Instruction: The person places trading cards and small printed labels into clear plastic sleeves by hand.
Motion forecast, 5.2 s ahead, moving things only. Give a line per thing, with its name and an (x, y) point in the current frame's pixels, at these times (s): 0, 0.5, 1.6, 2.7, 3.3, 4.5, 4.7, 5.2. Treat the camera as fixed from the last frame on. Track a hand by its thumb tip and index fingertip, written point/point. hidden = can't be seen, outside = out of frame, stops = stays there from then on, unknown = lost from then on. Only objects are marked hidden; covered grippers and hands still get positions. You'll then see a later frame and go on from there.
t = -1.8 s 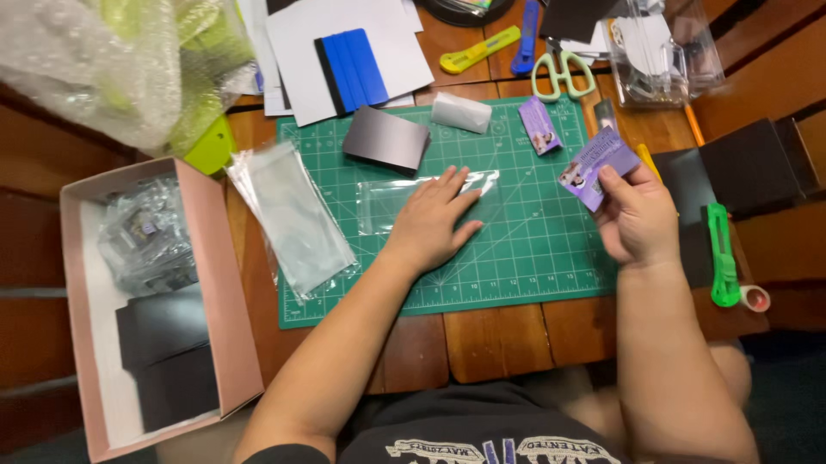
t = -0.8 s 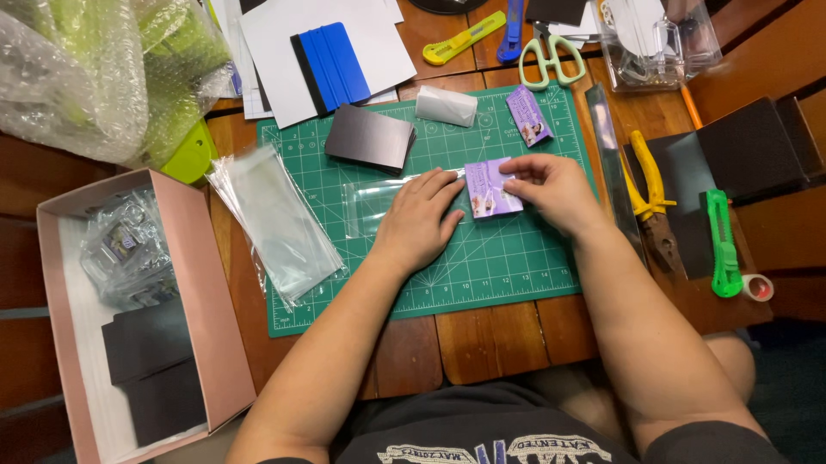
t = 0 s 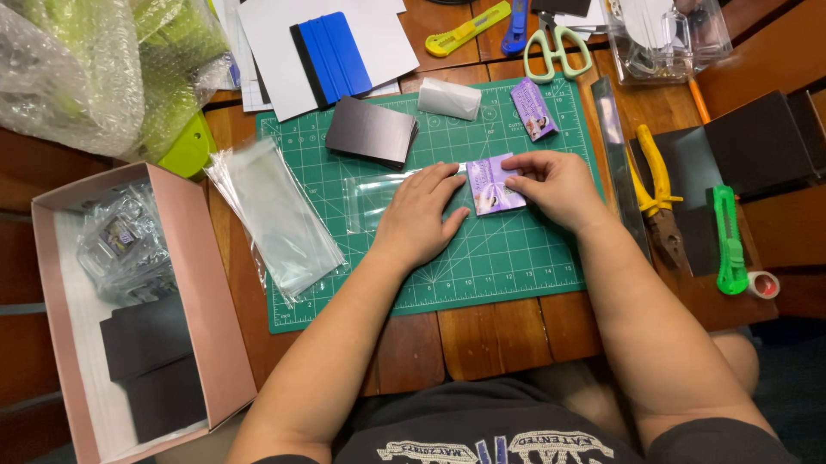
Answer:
purple printed label: (496, 184) (495, 185) (495, 185) (495, 186) (496, 185) (469, 172) (468, 170) (473, 162)
clear plastic sleeve: (410, 200) (409, 199) hidden (409, 199) (410, 196) (404, 192) (390, 196) (391, 197)
right hand: (507, 182)/(504, 161) (508, 182)/(505, 161) (506, 183)/(504, 162) (505, 183)/(503, 162) (507, 184)/(505, 163) (487, 172)/(490, 139) (481, 171)/(482, 142) (478, 168)/(479, 160)

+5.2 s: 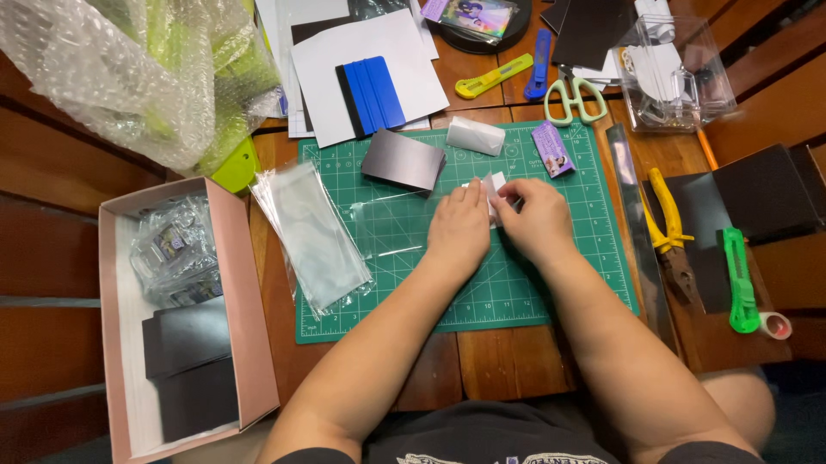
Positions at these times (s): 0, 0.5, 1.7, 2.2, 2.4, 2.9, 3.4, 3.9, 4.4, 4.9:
purple printed label: (494, 193) (497, 201) (498, 201) (502, 206) (516, 213) (514, 212) (511, 212) (503, 216) stops
clear plastic sleeve: (416, 222) (417, 220) (417, 221) (422, 224) (434, 227) (431, 226) (431, 228) stops
white label backing paper: (494, 191) (541, 178) (476, 132) stops
left hand: (490, 215)/(482, 187) (497, 223)/(482, 188) (494, 223)/(482, 189) (494, 226)/(487, 194) (503, 231)/(498, 199) (505, 233)/(502, 197) (509, 239)/(503, 197) (508, 237)/(502, 196) (490, 229)/(480, 201) (479, 222)/(477, 209)
right hand: (499, 199)/(500, 191) (546, 178)/(547, 175) (484, 130)/(484, 124) unknown

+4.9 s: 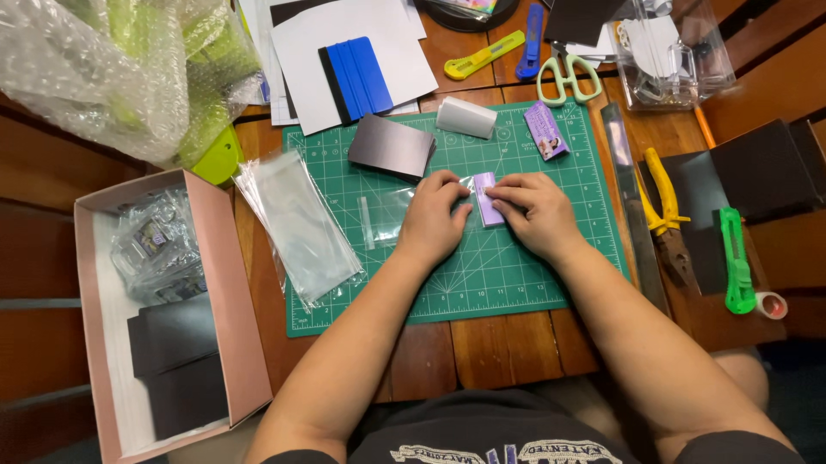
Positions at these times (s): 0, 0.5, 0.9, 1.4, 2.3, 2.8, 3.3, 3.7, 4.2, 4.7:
left hand: (470, 207)/(467, 194) (469, 204)/(465, 189) (468, 203)/(465, 189) (469, 204)/(465, 190) (469, 203)/(467, 192) (469, 204)/(470, 192) (477, 207)/(477, 197) (484, 209)/(481, 189) stops
right hand: (495, 202)/(491, 195) (494, 202)/(490, 195) (494, 202)/(490, 196) (493, 202)/(490, 197) (494, 202)/(490, 197) (494, 202)/(490, 197) (493, 203)/(490, 198) (492, 198)/(493, 193) (490, 173)/(501, 167) (490, 174)/(503, 168)

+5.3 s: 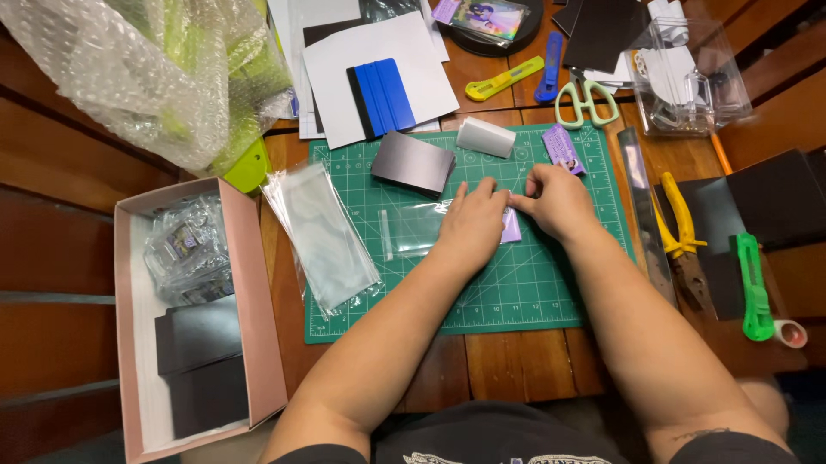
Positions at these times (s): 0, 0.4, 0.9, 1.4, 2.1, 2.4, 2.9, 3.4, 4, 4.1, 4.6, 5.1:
purple printed label: (510, 223) (512, 219) (508, 217) (510, 221) (506, 216) (507, 220) (509, 215) (505, 213) (496, 201) (498, 192) (483, 184) (488, 188)
clear plastic sleeve: (436, 227) (439, 227) (437, 228) (437, 224) (436, 226) (434, 228) (436, 226) (436, 231) (469, 254) (472, 254) (491, 241) (491, 236)
left hand: (500, 227)/(504, 197) (505, 212)/(508, 195) (513, 237)/(507, 194) (509, 242)/(507, 195) (508, 244)/(489, 189) (509, 243)/(491, 184) (499, 225)/(493, 190) (501, 224)/(497, 187) (498, 213)/(495, 197) (500, 202)/(493, 188) (495, 176)/(485, 178) (488, 183)/(482, 177)
right hand: (510, 202)/(530, 195) (520, 233)/(541, 215) (519, 244)/(543, 220) (514, 218)/(541, 207) (501, 215)/(527, 201) (496, 201)/(524, 202) (512, 248)/(534, 226) (507, 229)/(517, 204) (502, 219)/(506, 197) (503, 208)/(508, 195) (500, 181)/(504, 181) (491, 182)/(497, 179)

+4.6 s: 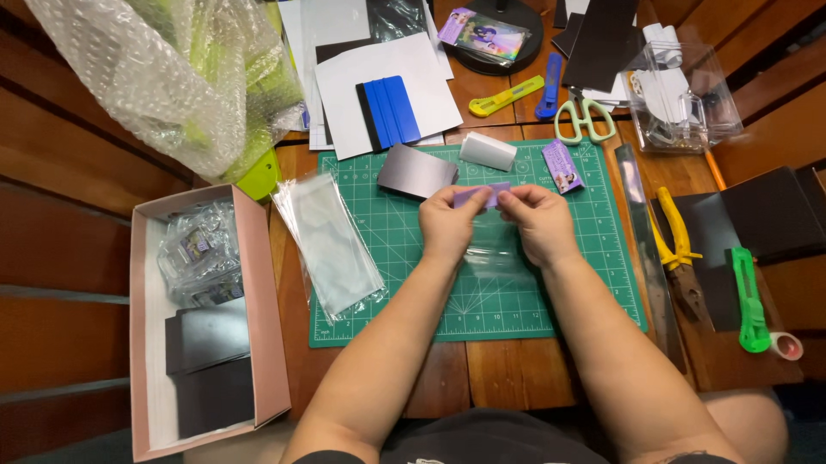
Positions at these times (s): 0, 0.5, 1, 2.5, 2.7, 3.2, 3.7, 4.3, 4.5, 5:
purple printed label: (483, 196) (488, 199) (490, 201) (522, 191) (510, 189) (488, 196) (486, 202) (468, 206) (467, 208) (417, 202)
clear plastic sleeve: (490, 250) (491, 246) (493, 246) (529, 246) (519, 245) (498, 258) (496, 268) (518, 187) (519, 204) (470, 209)
left hand: (495, 188)/(485, 190) (488, 194)/(482, 189) (480, 192)/(480, 188) (461, 194)/(460, 192) (478, 189)/(465, 178) (497, 207)/(480, 194) (485, 215)/(471, 198) (472, 183)/(487, 181) (460, 178)/(496, 190) (412, 166)/(430, 176)
right hand: (499, 193)/(504, 193) (491, 194)/(497, 191) (506, 185)/(500, 183) (541, 176)/(544, 175) (535, 176)/(538, 173) (498, 199)/(507, 192) (498, 202)/(510, 199) (497, 223)/(500, 212) (551, 179)/(546, 160) (537, 200)/(515, 189)

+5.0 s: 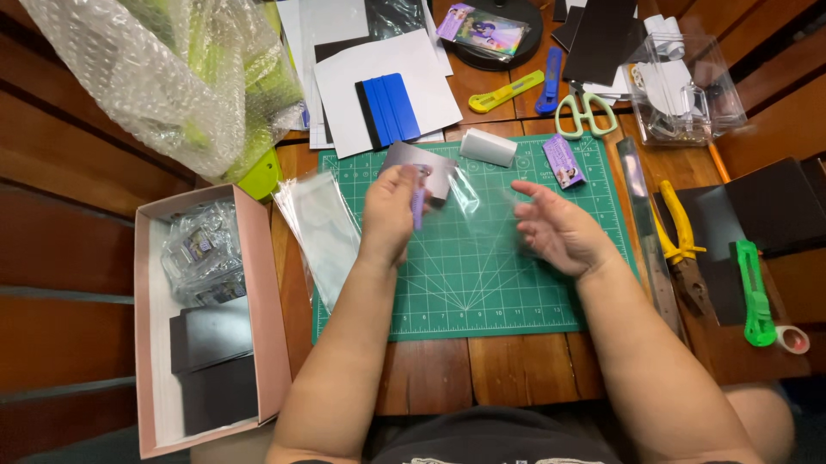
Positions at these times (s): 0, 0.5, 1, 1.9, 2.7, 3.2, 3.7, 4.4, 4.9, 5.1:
purple printed label: (418, 200) (413, 208) (400, 248) (411, 263) (409, 262) (408, 262) (409, 262) (408, 262) (433, 295) (443, 288)
clear plastic sleeve: (471, 206) (470, 219) (472, 249) (472, 261) (475, 260) (477, 261) (477, 259) (484, 252) (481, 251) (478, 233)
dark-backed trading card: (421, 166) (421, 166) (421, 166) (404, 168) (405, 166) (403, 164) (414, 150) (447, 141) (487, 132) (579, 95)
left hand: (413, 164)/(431, 174) (403, 175)/(410, 172) (493, 229)/(489, 212) (489, 232)/(478, 233) (484, 230)/(474, 232) (487, 232)/(475, 231) (493, 229)/(485, 229) (500, 228)/(497, 226) (496, 218)/(496, 214) (485, 200)/(487, 197)
right hand: (539, 196)/(516, 185) (514, 206)/(516, 196) (498, 207)/(503, 195) (422, 202)/(425, 175) (422, 196)/(421, 176) (420, 191)/(418, 176) (442, 161)/(433, 151) (457, 154)/(465, 127) (508, 135)/(515, 113) (584, 109)/(587, 96)

